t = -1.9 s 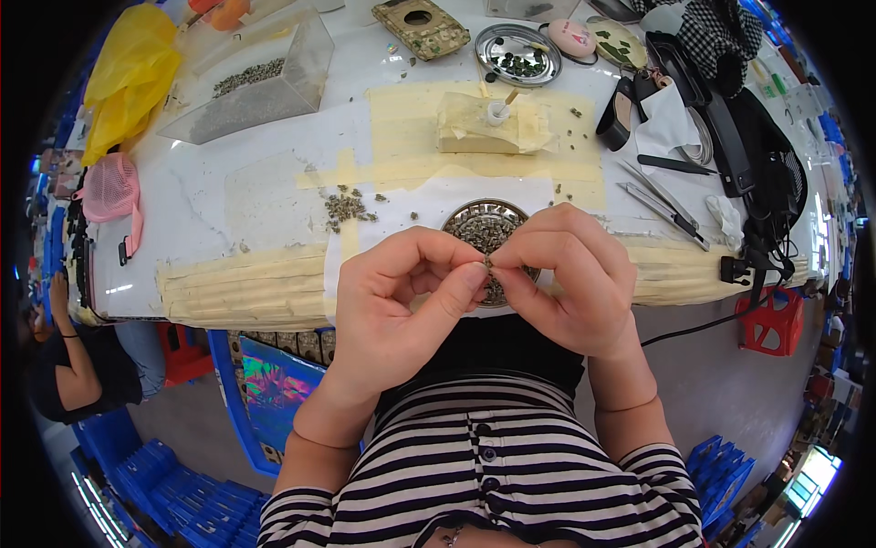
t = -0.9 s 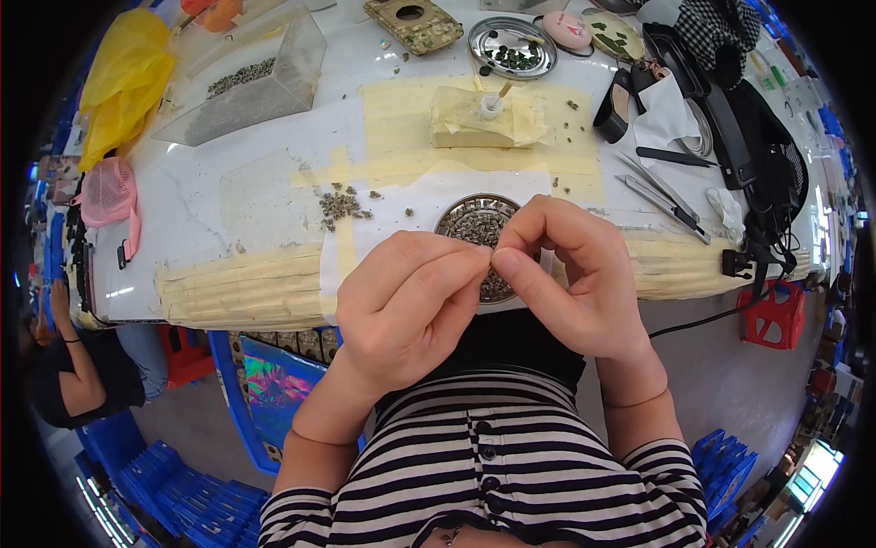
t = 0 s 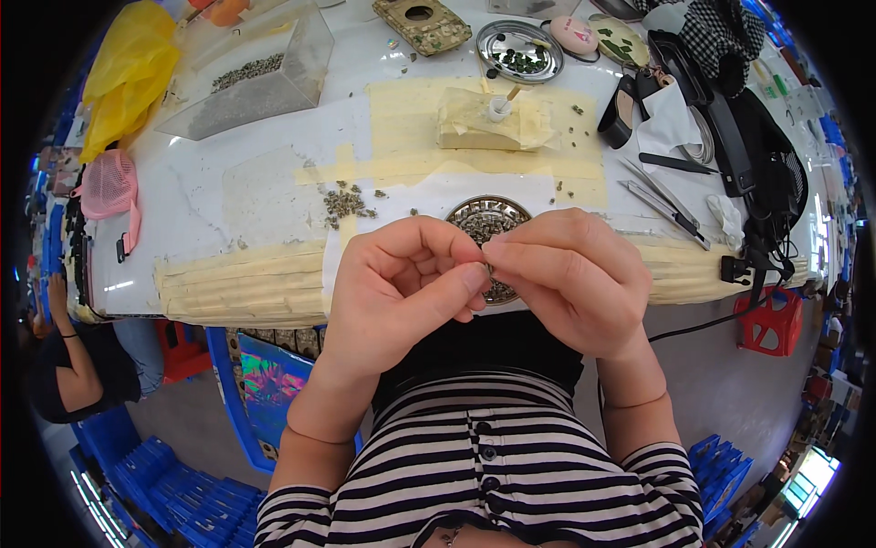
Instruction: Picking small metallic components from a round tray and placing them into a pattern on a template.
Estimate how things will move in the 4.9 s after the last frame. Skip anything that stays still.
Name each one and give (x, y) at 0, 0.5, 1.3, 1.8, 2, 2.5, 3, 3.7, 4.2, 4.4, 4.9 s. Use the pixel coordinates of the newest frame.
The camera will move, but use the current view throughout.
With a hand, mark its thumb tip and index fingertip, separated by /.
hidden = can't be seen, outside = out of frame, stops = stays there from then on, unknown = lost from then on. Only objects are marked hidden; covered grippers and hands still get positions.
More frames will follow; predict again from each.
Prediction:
right hand: (504, 270)/(502, 247) (514, 274)/(504, 246) (504, 272)/(506, 246) (508, 264)/(517, 255) (509, 261)/(518, 252) (510, 265)/(521, 256) (510, 268)/(518, 259) (507, 266)/(520, 258) (507, 269)/(517, 257) (508, 271)/(518, 260) (510, 283)/(522, 266)

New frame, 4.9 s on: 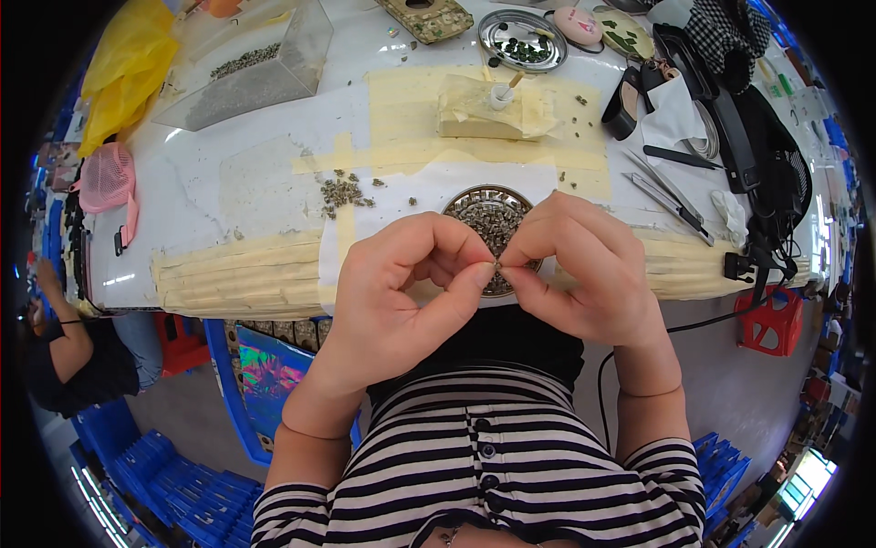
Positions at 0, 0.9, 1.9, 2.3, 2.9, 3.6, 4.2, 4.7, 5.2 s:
small metallic component: (497, 264) (499, 254) (506, 271) (503, 266) (507, 269) (501, 251) (498, 260) (501, 282) (506, 284)
right hand: (511, 275)/(523, 258) (514, 266)/(523, 242) (522, 283)/(520, 257) (522, 279)/(518, 244) (517, 275)/(520, 247) (513, 252)/(519, 232) (512, 260)/(519, 247) (523, 286)/(528, 275) (524, 285)/(532, 275)

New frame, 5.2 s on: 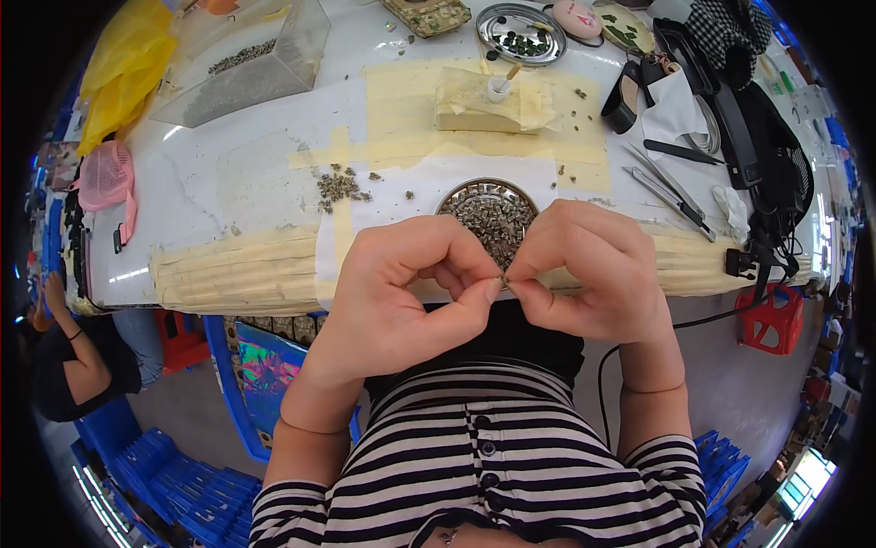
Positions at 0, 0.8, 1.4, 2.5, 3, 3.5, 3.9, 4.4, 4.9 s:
silver utility knife: (671, 201) (671, 201) (671, 201) (671, 201) (677, 206) (663, 220) (629, 253) (617, 250) (614, 248)
small metallic component: (504, 278) (548, 239) (495, 281) (487, 241) (437, 224) (462, 248) (475, 267) stops
left hand: (487, 288)/(485, 281) (419, 242)/(416, 236) (460, 277)/(470, 239) (465, 242)/(468, 226) (415, 219)/(421, 217) (448, 247)/(449, 244) (464, 266)/(460, 264) (469, 261)/(464, 263) (470, 260)/(464, 265)
right hand: (522, 280)/(530, 269) (547, 253)/(548, 238) (499, 291)/(501, 278) (493, 251)/(495, 251) (666, 204)/(672, 191) (630, 223)/(641, 215) (522, 283)/(591, 266) (509, 274)/(582, 265) (510, 267)/(573, 255)

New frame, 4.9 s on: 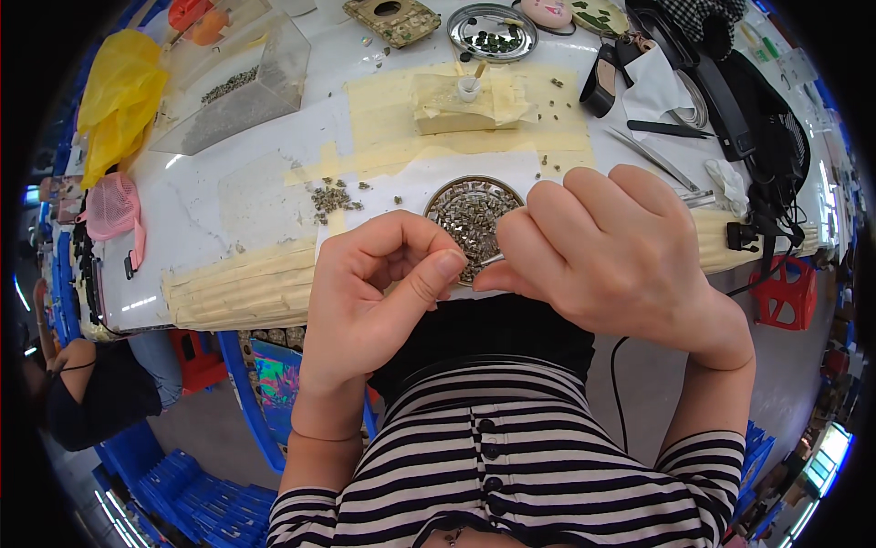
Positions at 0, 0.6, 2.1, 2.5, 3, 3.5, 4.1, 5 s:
silver utility knife: (600, 230) (591, 225) (588, 238) (588, 249) (583, 246) (578, 251) (580, 246) (577, 227)
small metallic component: (467, 260) (460, 247) (445, 246) (450, 253) (450, 256) (451, 260) (443, 247) (449, 238)
left hand: (458, 256)/(454, 262) (446, 245)/(439, 247) (434, 241)/(423, 244) (442, 248)/(431, 246) (440, 251)/(429, 249) (441, 254)/(426, 253) (433, 238)/(420, 240) (432, 240)/(433, 232)
right hand: (500, 260)/(560, 242) (504, 253)/(551, 230) (551, 248)/(517, 205) (548, 265)/(531, 233) (552, 272)/(503, 225) (534, 281)/(502, 230) (536, 269)/(513, 230) (554, 244)/(509, 188)

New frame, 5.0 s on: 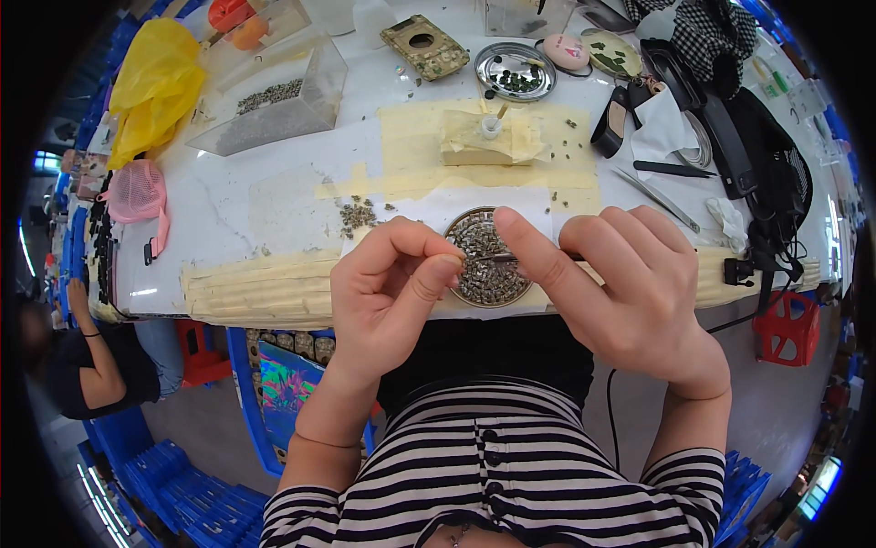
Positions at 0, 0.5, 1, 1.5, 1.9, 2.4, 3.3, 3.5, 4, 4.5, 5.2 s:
silver utility knife: (575, 256) (589, 264) (587, 266) (582, 270) (565, 343) (567, 315) (621, 231) (632, 244) (645, 233) stops
small metallic component: (464, 260) (466, 263) (469, 262) (432, 251) (444, 233) (480, 253) (365, 185) (450, 206) (507, 290) hidden hidden
left hand: (449, 260)/(451, 254) (453, 267)/(452, 260) (460, 260)/(450, 254) (418, 252)/(421, 249) (423, 227)/(445, 246) (459, 248)/(468, 258) (348, 183)/(355, 183) (436, 206)/(435, 200) (488, 295)/(491, 295) (402, 230)/(400, 220) (417, 247)/(410, 239)
right hand: (557, 272)/(520, 220) (565, 278)/(507, 230) (561, 265)/(511, 209) (524, 279)/(503, 223) (499, 292)/(498, 271) (495, 264)/(503, 257) (618, 233)/(631, 212) (623, 240)/(627, 224) (514, 310)/(508, 281) (547, 245)/(553, 230) (516, 258)/(515, 241)

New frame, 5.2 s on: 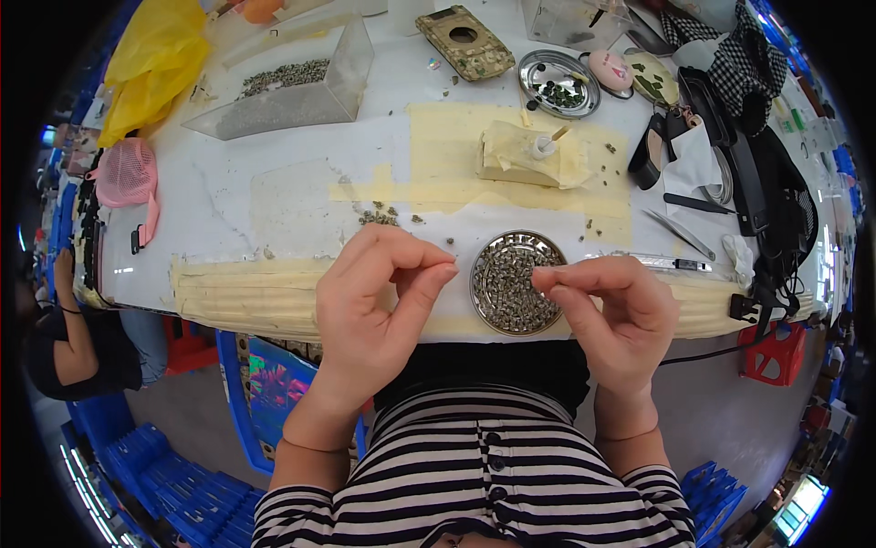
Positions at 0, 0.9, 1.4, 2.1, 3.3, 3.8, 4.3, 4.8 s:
left hand: (447, 268)/(440, 259) (475, 254)/(487, 247) (480, 267)/(481, 253) (487, 266)/(493, 252) (491, 261)/(499, 256) (487, 258)/(488, 247) (485, 261)/(497, 254) (480, 258)/(495, 244)
right hand: (551, 289)/(554, 273) (503, 254)/(516, 243) (510, 257)/(515, 244) (517, 266)/(525, 252) (526, 260)/(525, 249) (529, 255)/(522, 246) (512, 250)/(525, 241) (513, 252)/(522, 242)

